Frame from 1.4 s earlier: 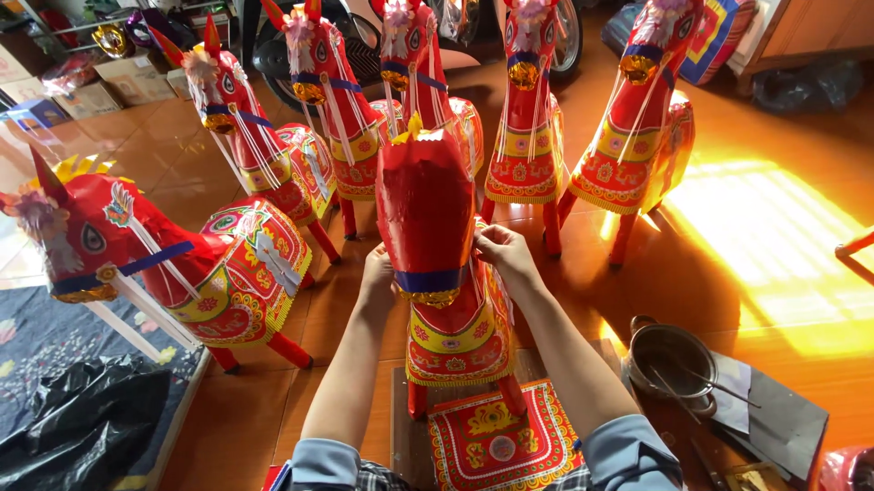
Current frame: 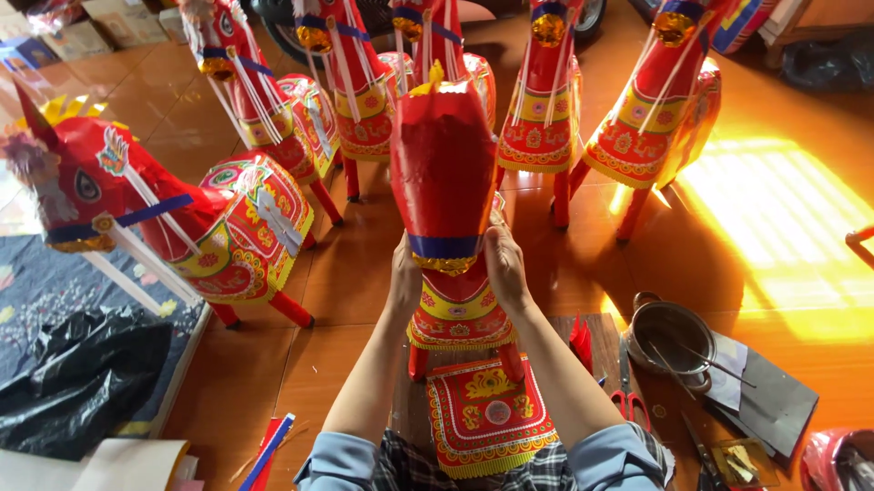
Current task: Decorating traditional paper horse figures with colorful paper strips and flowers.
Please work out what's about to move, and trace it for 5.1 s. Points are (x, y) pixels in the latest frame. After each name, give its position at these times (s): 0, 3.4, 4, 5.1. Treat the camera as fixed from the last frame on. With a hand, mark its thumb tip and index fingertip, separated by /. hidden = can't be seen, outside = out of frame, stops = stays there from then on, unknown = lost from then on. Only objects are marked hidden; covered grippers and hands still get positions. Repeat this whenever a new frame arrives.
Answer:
white paper tassel strips: hidden outside (463, 406) (640, 372)
white paper tassel strips: hidden outside (448, 410) (459, 415)
left hand: (409, 229)/(435, 221) (285, 436)/(282, 440) (446, 406)/(439, 394) (467, 426)/(461, 399)
right hand: (491, 225)/(481, 203) (562, 412)/(560, 418) (471, 399)/(473, 395) (633, 343)/(634, 338)

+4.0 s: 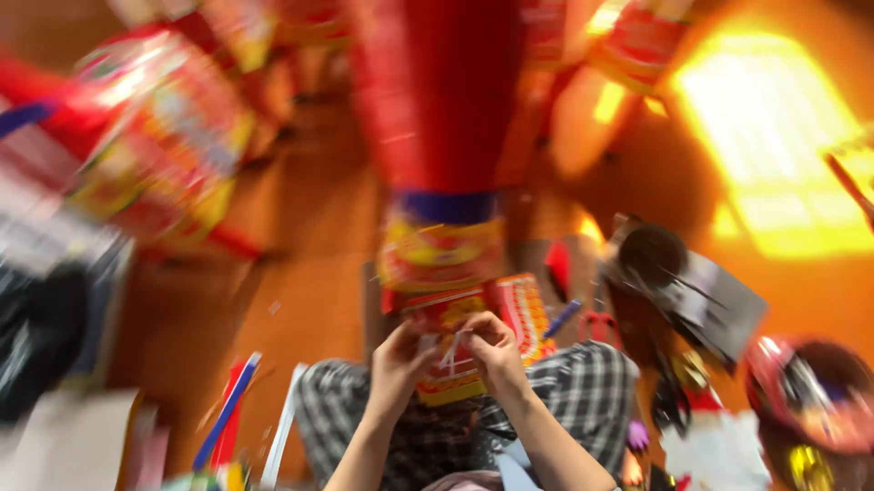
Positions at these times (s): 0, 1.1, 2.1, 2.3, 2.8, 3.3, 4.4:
white paper tassel strips: (456, 344) (618, 286) (504, 350) (504, 335) (515, 234) (501, 229) (490, 251)
white paper tassel strips: (440, 349) (430, 347) (444, 375) (434, 371) (379, 172) (386, 184) (390, 213)
left hand: (439, 346)/(429, 333) (453, 352)/(445, 325) (481, 337)/(481, 316) (474, 338)/(473, 314) (370, 219)/(357, 170) (387, 232)/(379, 176) (383, 241)/(387, 188)
right hand: (465, 336)/(467, 331) (617, 257)/(617, 252) (512, 330)/(493, 327) (520, 307)/(505, 303) (518, 175)/(516, 152) (505, 200)/(504, 168) (525, 211)/(501, 190)

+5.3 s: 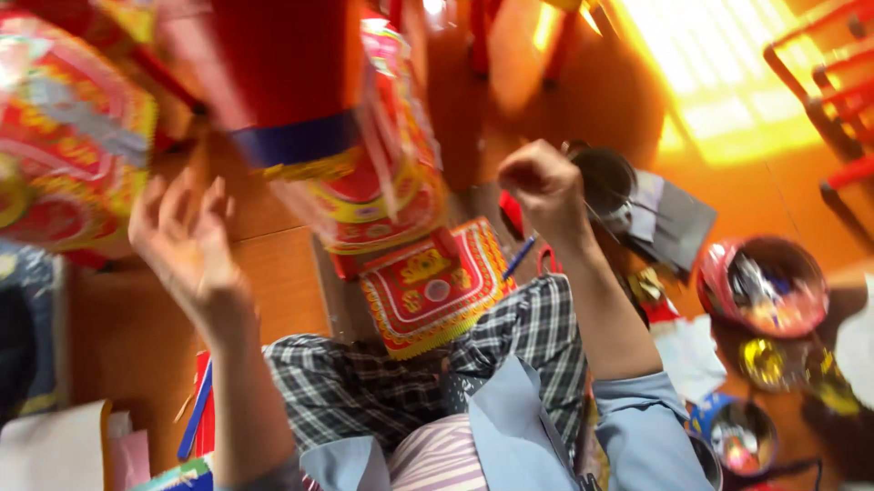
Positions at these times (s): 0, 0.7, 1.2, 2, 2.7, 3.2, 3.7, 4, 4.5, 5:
round blue tin of paper cutouts: (733, 435) (733, 435) (733, 435) (743, 434) (674, 287) (663, 282) stops
left hand: (214, 216)/(167, 192) (420, 318)/(418, 306) (501, 309)/(507, 296) (517, 328)/(517, 320) (554, 359)/(562, 357) (571, 357)/(574, 358) stops
right hand: (499, 176)/(502, 177) (587, 270)/(586, 263) (575, 272)/(576, 270) (708, 416)/(715, 423) (653, 307)/(649, 307) (658, 288)/(643, 277) (647, 297)/(650, 271) (665, 282)/(667, 262) (661, 301)/(656, 279) (660, 287)/(682, 271)

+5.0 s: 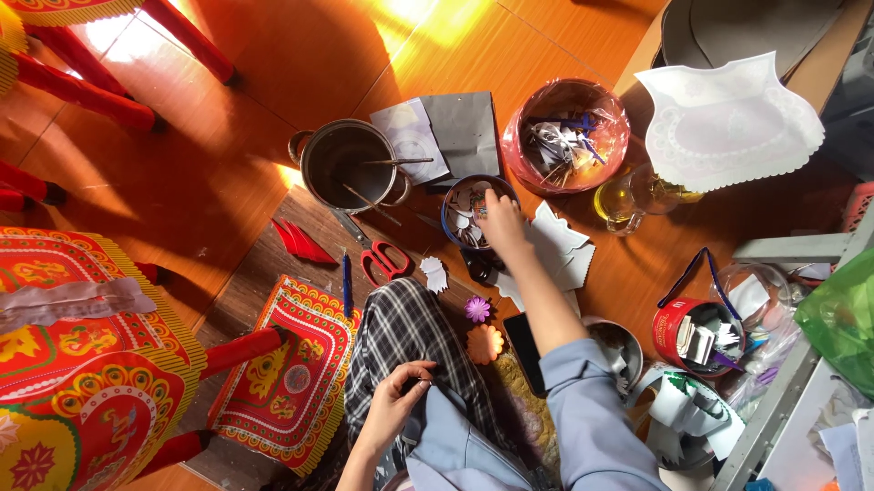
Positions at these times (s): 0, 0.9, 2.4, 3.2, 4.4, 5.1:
right hand: (478, 223)/(487, 192) (502, 200)/(500, 194) (461, 230)/(455, 227) (466, 221)/(476, 193) (472, 227)/(469, 222) (492, 218)/(487, 215)

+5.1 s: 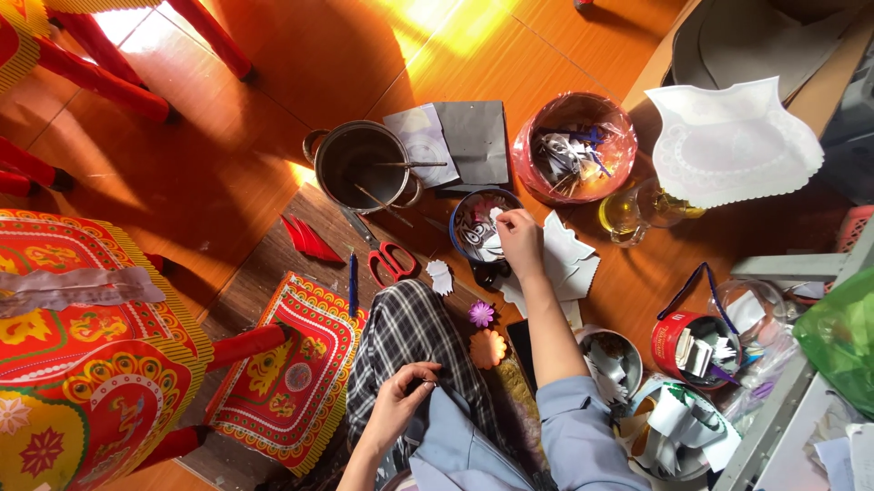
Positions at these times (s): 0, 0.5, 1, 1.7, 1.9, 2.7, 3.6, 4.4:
small round paper flower: (496, 215) (433, 237) (325, 423) (297, 426) (245, 426) (180, 478) outside hidden
small round paper flower: (496, 215) (433, 237) (390, 224) (334, 207) (280, 281) outside outside outside
left hand: (432, 382)/(435, 383) (414, 388)/(417, 385) (324, 423)/(323, 419) (291, 435)/(295, 425) (236, 437)/(237, 421) (179, 490)/(178, 465) outside outside
right hand: (501, 223)/(496, 220) (440, 237)/(435, 234) (347, 183)/(343, 185) (336, 209)/(330, 208) (289, 285)/(278, 278) outside outside outside

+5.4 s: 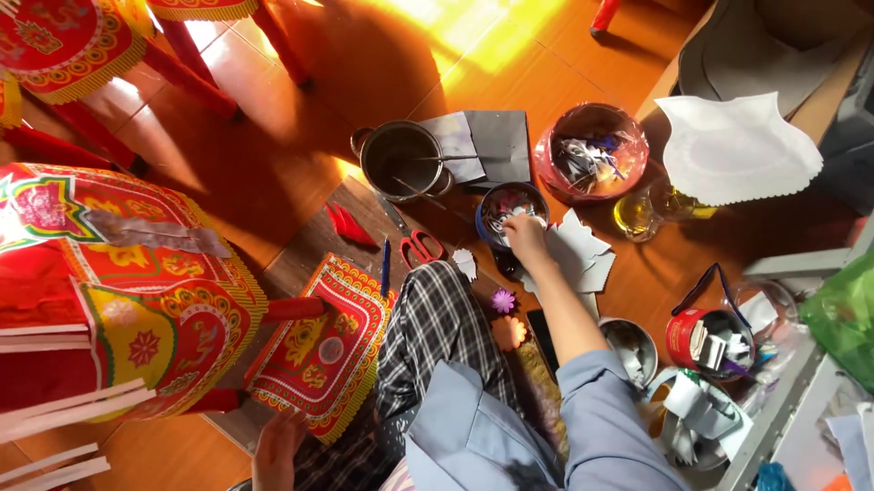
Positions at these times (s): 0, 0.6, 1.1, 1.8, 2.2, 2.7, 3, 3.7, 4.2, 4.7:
paper horse eye cutout: hidden hidden hidden (503, 206) (378, 326) (300, 418) (273, 430) outside outside outside
paper horse eye cutout: hidden hidden hidden hidden hidden hidden (499, 227) (314, 223) (91, 365) outside
left hand: (286, 425)/(287, 411) (290, 414)/(295, 400) (293, 412)/(300, 398) (303, 412)/(311, 399) (374, 335)/(374, 332) (294, 419)/(295, 409) (265, 438)/(264, 433) outside outside outside
right hand: (508, 227)/(502, 224) (512, 223)/(507, 217) (526, 209)/(525, 192) (503, 208)/(503, 201) (382, 321)/(381, 317) (506, 215)/(509, 209) (502, 222)/(502, 225) (320, 229)/(307, 213) (92, 363)/(66, 363) outside

